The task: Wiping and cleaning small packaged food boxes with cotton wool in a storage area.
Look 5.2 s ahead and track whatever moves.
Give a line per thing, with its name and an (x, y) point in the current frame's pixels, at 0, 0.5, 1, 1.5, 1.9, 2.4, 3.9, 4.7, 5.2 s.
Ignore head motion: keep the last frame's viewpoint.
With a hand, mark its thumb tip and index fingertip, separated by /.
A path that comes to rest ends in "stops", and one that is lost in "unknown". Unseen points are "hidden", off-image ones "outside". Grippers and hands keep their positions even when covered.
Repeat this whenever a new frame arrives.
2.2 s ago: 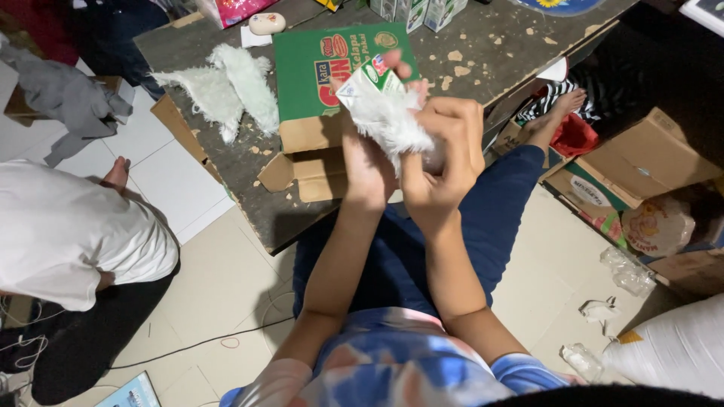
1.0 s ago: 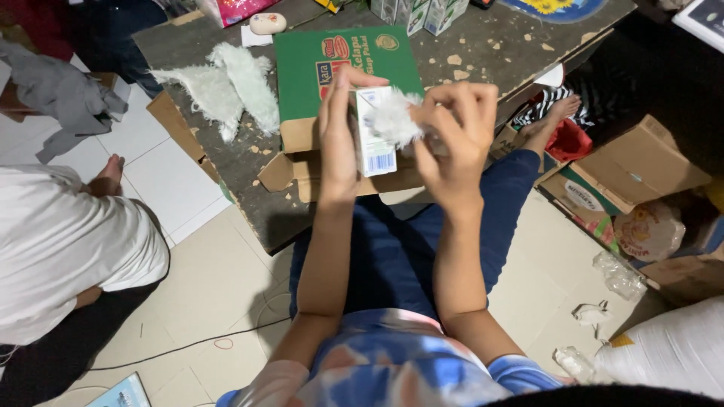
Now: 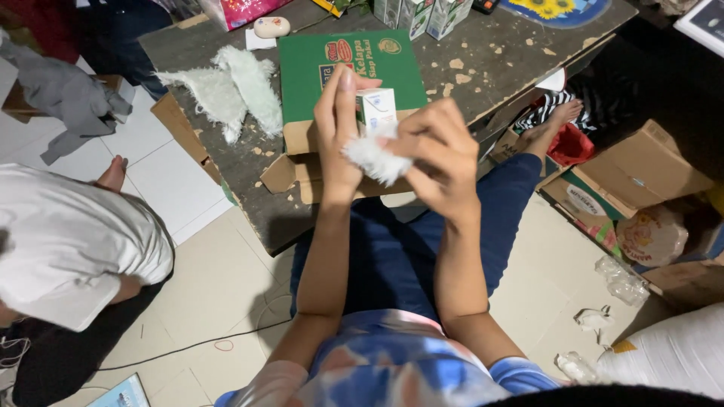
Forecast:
small white and green carton: (379, 128) (381, 126) (382, 134) (380, 131) (388, 131) (389, 130) (395, 134) stops
white cotton wool wad: (378, 156) (390, 153) (384, 175) (383, 155) (395, 148) (370, 169) (385, 163) (382, 169) (385, 177)
left hand: (343, 82)/(370, 91) (346, 76)/(373, 92) (359, 83)/(380, 77) (352, 81)/(375, 88) (358, 80)/(390, 92) (361, 75)/(406, 97) (373, 81)/(411, 102) (374, 84)/(403, 97) (376, 86)/(398, 91)
right hand: (398, 161)/(389, 144) (403, 159)/(395, 142) (404, 176)/(391, 159) (401, 165)/(391, 148) (410, 154)/(410, 144) (381, 153)/(381, 159) (389, 158)/(387, 158) (392, 173)/(389, 164) (392, 181)/(391, 176)

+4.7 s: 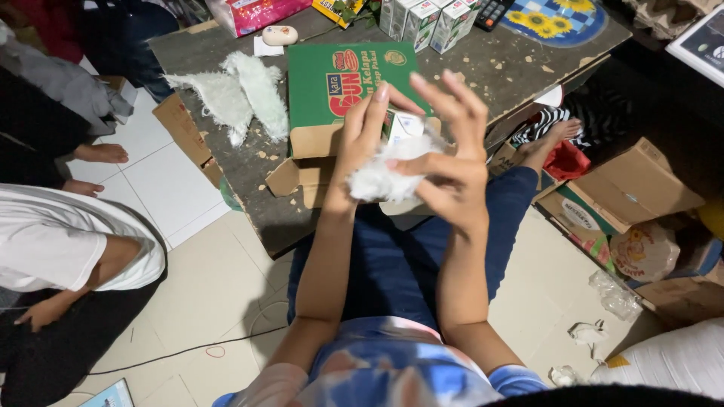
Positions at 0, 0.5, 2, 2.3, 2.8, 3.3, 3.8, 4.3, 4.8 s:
white cotton wool wad: (387, 175) (389, 183) (387, 182) (399, 178) (390, 181) (379, 190) (384, 192) (398, 184) (401, 173)
left hand: (381, 93)/(408, 106) (382, 95)/(402, 100) (379, 101)/(403, 109) (369, 99)/(399, 117) (380, 103)/(404, 112) (381, 108)/(389, 95) (381, 101)/(402, 110) (378, 102)/(393, 101) (385, 100)/(414, 122)
right hand: (396, 179)/(393, 171) (396, 187)/(395, 183) (395, 189)/(391, 181) (405, 193)/(400, 176) (401, 191)/(393, 178) (394, 197)/(385, 187) (389, 206)/(382, 193) (399, 198)/(395, 185) (406, 180)/(403, 166)

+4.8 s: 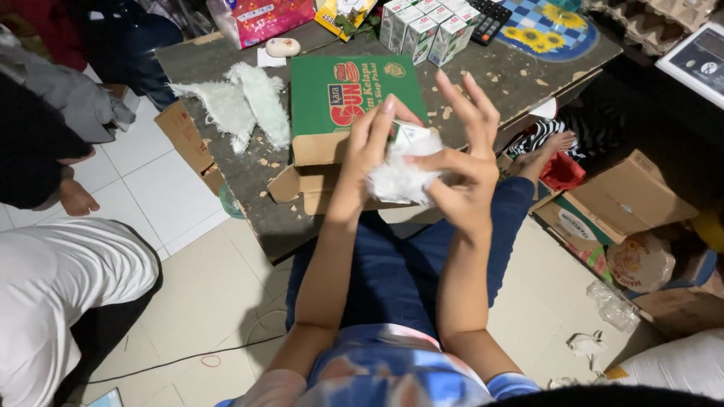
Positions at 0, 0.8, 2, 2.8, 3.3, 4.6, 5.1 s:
small white and green carton: (406, 154) (400, 162) (410, 168) (408, 171) stops
white cotton wool wad: (404, 176) (413, 164) (431, 138) (426, 149) (413, 162) (422, 150) (413, 156)
left hand: (389, 105)/(417, 127) (388, 106)/(415, 129) (409, 106)/(422, 121) (404, 107)/(420, 126) (410, 107)/(422, 124) (408, 121)/(412, 121) (422, 127)/(411, 114)
right hand: (409, 184)/(406, 170) (420, 174)/(417, 164) (433, 131)/(432, 133) (426, 138)/(424, 141) (405, 160)/(408, 159) (418, 143)/(422, 143) (413, 147)/(418, 147)

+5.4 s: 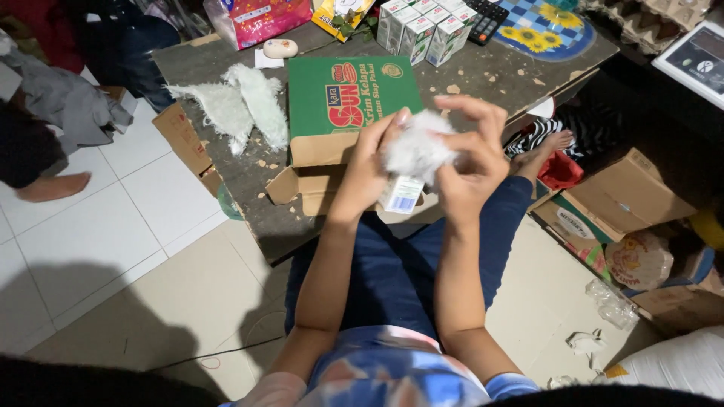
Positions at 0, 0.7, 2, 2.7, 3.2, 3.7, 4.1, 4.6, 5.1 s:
small white and green carton: (407, 177) (405, 175) (420, 184) (413, 183) (406, 155) (400, 169) (408, 176) hidden hidden
white cotton wool wad: (419, 147) (428, 144) (418, 158) (412, 155) (395, 175) (407, 165) (408, 175) (392, 186) (386, 196)
left hand: (411, 130)/(412, 117) (405, 129)/(410, 117) (420, 157)/(415, 116) (417, 167)/(410, 113) (389, 117)/(405, 115) (396, 109)/(414, 116) (410, 116)/(411, 124) (422, 147)/(423, 123) (384, 116)/(408, 113)
right hand: (418, 141)/(422, 142) (425, 139)/(428, 141) (416, 155)/(421, 153) (425, 167)/(421, 155) (403, 188)/(396, 175) (410, 156)/(401, 161) (406, 169)/(402, 164) (397, 191)/(389, 178) (385, 211)/(377, 200)

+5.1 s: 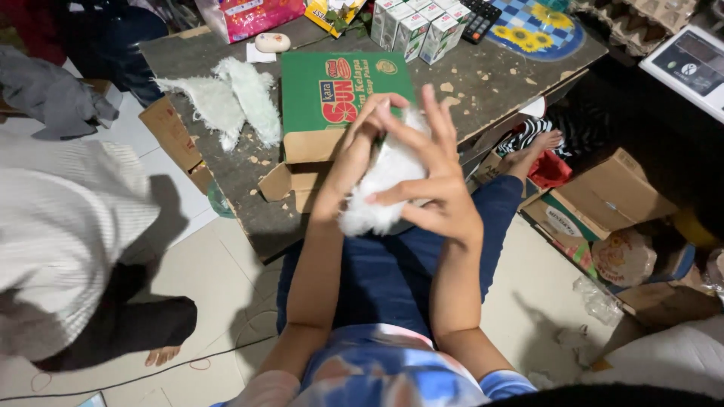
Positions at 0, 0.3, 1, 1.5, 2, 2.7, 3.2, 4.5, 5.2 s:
small white and green carton: hidden hidden (402, 147) (391, 144) (389, 148) (389, 146) (380, 136) (383, 128) (389, 126)
white cotton wool wad: (382, 192) (379, 192) (394, 175) (381, 179) (391, 186) (375, 186) (386, 174) (375, 167) (382, 162)
left hand: (381, 110)/(405, 108) (393, 114)/(416, 105) (389, 125)/(411, 119) (379, 140)/(389, 97) (371, 102)/(408, 104) (352, 154)/(387, 100) (353, 95)/(382, 102) (353, 95)/(387, 88) (356, 120)/(382, 90)
right hand: (381, 208)/(373, 196) (383, 201)/(377, 189) (399, 191)/(394, 172) (385, 193)/(376, 179) (396, 193)/(390, 180) (381, 188)/(376, 181) (388, 178)/(388, 172) (379, 183)/(372, 166) (388, 167)/(387, 158)

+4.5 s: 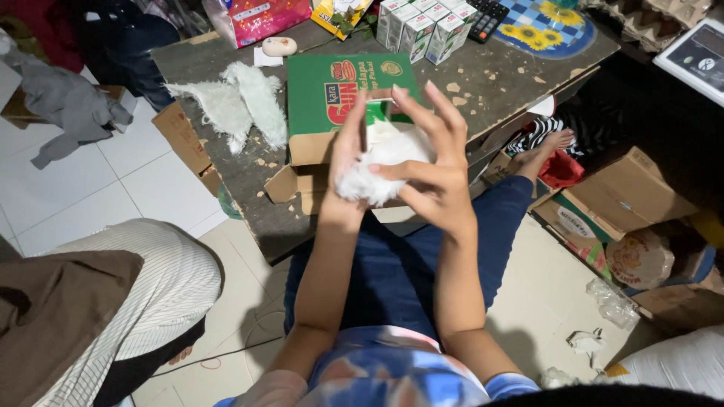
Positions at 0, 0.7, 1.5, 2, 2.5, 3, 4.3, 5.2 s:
small white and green carton: (387, 131) (393, 129) (371, 134) (375, 127) (364, 127) (362, 128) (363, 133) (408, 141)
white cotton wool wad: (379, 170) (386, 165) (425, 126) (380, 185) (369, 165) (369, 150) (380, 139) (387, 136)
left hand: (357, 100)/(390, 93) (360, 124)/(385, 94) (329, 99)/(360, 85) (332, 104)/(354, 88) (312, 106)/(337, 90) (314, 100)/(341, 87) (316, 92)/(342, 82) (368, 105)/(409, 98)
right hand: (383, 186)/(376, 168) (392, 170)/(391, 161) (436, 138)/(428, 128) (370, 191)/(369, 171) (368, 170)/(354, 169) (381, 158)/(368, 159) (392, 156)/(380, 157) (399, 150)/(387, 154)

